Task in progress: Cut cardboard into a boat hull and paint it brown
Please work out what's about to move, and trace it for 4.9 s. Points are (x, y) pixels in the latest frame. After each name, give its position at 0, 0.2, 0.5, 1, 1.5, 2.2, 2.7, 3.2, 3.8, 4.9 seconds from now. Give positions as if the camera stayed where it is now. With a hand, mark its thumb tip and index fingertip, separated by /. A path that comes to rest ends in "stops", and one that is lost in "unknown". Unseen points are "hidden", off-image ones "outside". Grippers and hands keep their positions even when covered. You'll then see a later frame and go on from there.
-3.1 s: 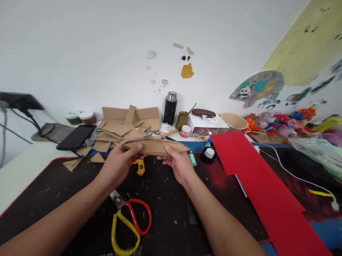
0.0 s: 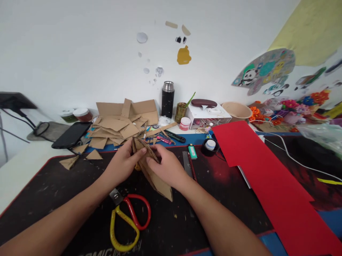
cardboard boat hull: (152, 169) (151, 167) (149, 167) (149, 168) (149, 168) (148, 159) (146, 153) (140, 146) (138, 140) (123, 142)
left hand: (149, 147)/(147, 146) (145, 143)/(144, 144) (136, 141)/(137, 142) (133, 141)/(138, 142) (137, 136)/(140, 138) (147, 145)/(144, 140) (147, 148)/(145, 144) (140, 142)/(138, 134) (150, 149)/(147, 146) (153, 154)/(153, 151)
right hand: (147, 159)/(145, 150) (145, 160)/(144, 152) (144, 161)/(144, 154) (145, 162)/(145, 156) (144, 162)/(144, 155) (142, 159)/(143, 154) (142, 159)/(144, 157) (140, 158)/(142, 157) (142, 155)/(146, 158) (157, 141)/(159, 146)

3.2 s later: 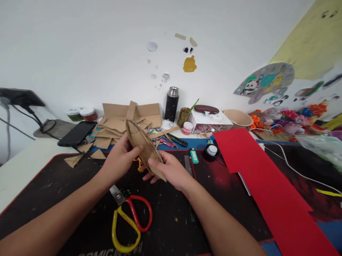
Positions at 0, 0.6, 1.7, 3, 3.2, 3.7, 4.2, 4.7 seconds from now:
cardboard boat hull: (145, 148) (144, 142) (130, 143) (145, 184) (146, 184) (146, 187) (147, 191) (148, 194)
left hand: (146, 144)/(143, 136) (155, 151)/(151, 147) (158, 156)/(158, 153) (159, 160)/(154, 159) (159, 161)/(154, 161) (161, 163)/(158, 160) (163, 167)/(162, 163) (163, 165)/(162, 166)
right hand: (145, 159)/(146, 158) (147, 156)/(149, 160) (162, 143)/(163, 148) (155, 152)/(158, 156) (155, 153)/(158, 157) (153, 153)/(156, 156) (154, 152)/(161, 155) (153, 152)/(161, 156)

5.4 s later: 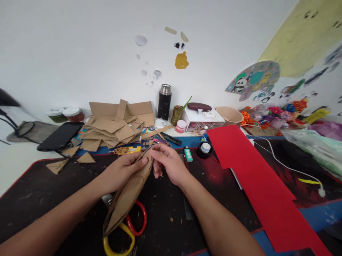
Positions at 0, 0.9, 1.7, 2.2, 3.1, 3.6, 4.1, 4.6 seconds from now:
cardboard boat hull: (130, 191) (126, 198) (133, 195) (129, 199) (137, 200) (132, 203) (131, 205) (135, 192)
left hand: (152, 160)/(152, 170) (153, 161)/(154, 172) (151, 160)/(153, 171) (152, 158)/(155, 171) (153, 157)/(156, 173) (154, 157)/(157, 171) (152, 161)/(154, 171) (141, 151)/(141, 155)
right hand: (150, 150)/(150, 153) (151, 151)/(152, 156) (148, 150)/(150, 157) (150, 149)/(143, 152) (149, 150)/(141, 154) (147, 150)/(140, 155) (148, 152)/(140, 156) (142, 161)/(144, 161)

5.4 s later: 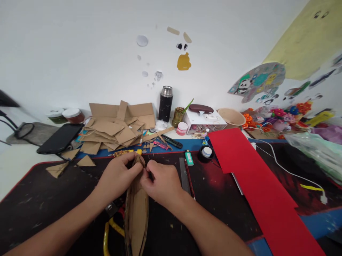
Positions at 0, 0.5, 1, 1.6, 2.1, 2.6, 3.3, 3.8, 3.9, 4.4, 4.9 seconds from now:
cardboard boat hull: (137, 208) (137, 207) (136, 208) (146, 202) (135, 190) (148, 164) (148, 163) (152, 154) (153, 156) (134, 149) (128, 154)
left hand: (142, 163)/(143, 168) (144, 160)/(143, 169) (145, 160)/(144, 169) (152, 163)/(153, 160) (147, 158)/(150, 152) (145, 176)/(149, 151) (142, 179)/(150, 162) (142, 174)/(149, 152) (142, 173)/(149, 154) (119, 146)/(121, 134) (126, 141)/(128, 137)
right hand: (145, 171)/(146, 175) (146, 170)/(147, 174) (145, 171)/(145, 175) (151, 163)/(156, 169) (146, 164)/(146, 165) (160, 151)/(160, 152) (141, 165)/(146, 168) (148, 154)/(153, 163) (149, 154)/(153, 163) (155, 149)/(158, 151) (135, 170)/(140, 173)

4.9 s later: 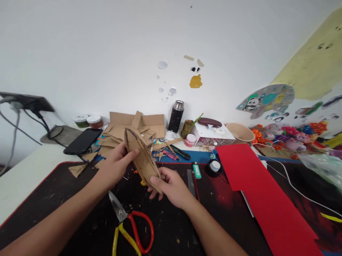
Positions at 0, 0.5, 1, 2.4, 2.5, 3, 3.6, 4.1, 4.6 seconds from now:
cardboard boat hull: (143, 161) (151, 178) (151, 181) (152, 183) (152, 182) (151, 185) (151, 186) (148, 191) (147, 192)
left hand: (143, 149)/(143, 145) (146, 160)/(153, 151) (147, 165)/(153, 155) (147, 169)/(151, 156) (147, 166)/(151, 156) (145, 159)/(145, 162) (148, 151)/(153, 150) (144, 152)/(148, 152) (141, 147)/(145, 152)
right hand: (148, 177)/(150, 180) (149, 176)/(147, 179) (149, 179)/(146, 181) (149, 180)/(146, 178) (149, 180)/(146, 179) (148, 182)/(147, 182) (147, 182)/(145, 184) (142, 188)/(138, 189) (141, 190)/(136, 189)

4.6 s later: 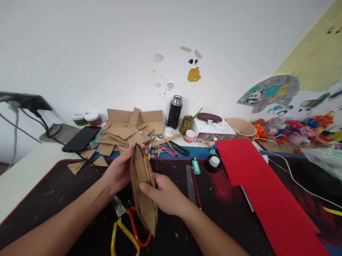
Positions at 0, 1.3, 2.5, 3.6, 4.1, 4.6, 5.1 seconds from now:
cardboard boat hull: (144, 188) (140, 163) (137, 154) (135, 146) (155, 173) (153, 154) (147, 172)
left hand: (136, 144)/(142, 148) (146, 150)/(142, 142) unknown
right hand: (138, 186)/(134, 186) (140, 178)/(142, 181) (144, 174)/(147, 176) (149, 168)/(148, 175) (163, 158)/(164, 162) (159, 160)/(161, 174) (155, 163)/(151, 167)

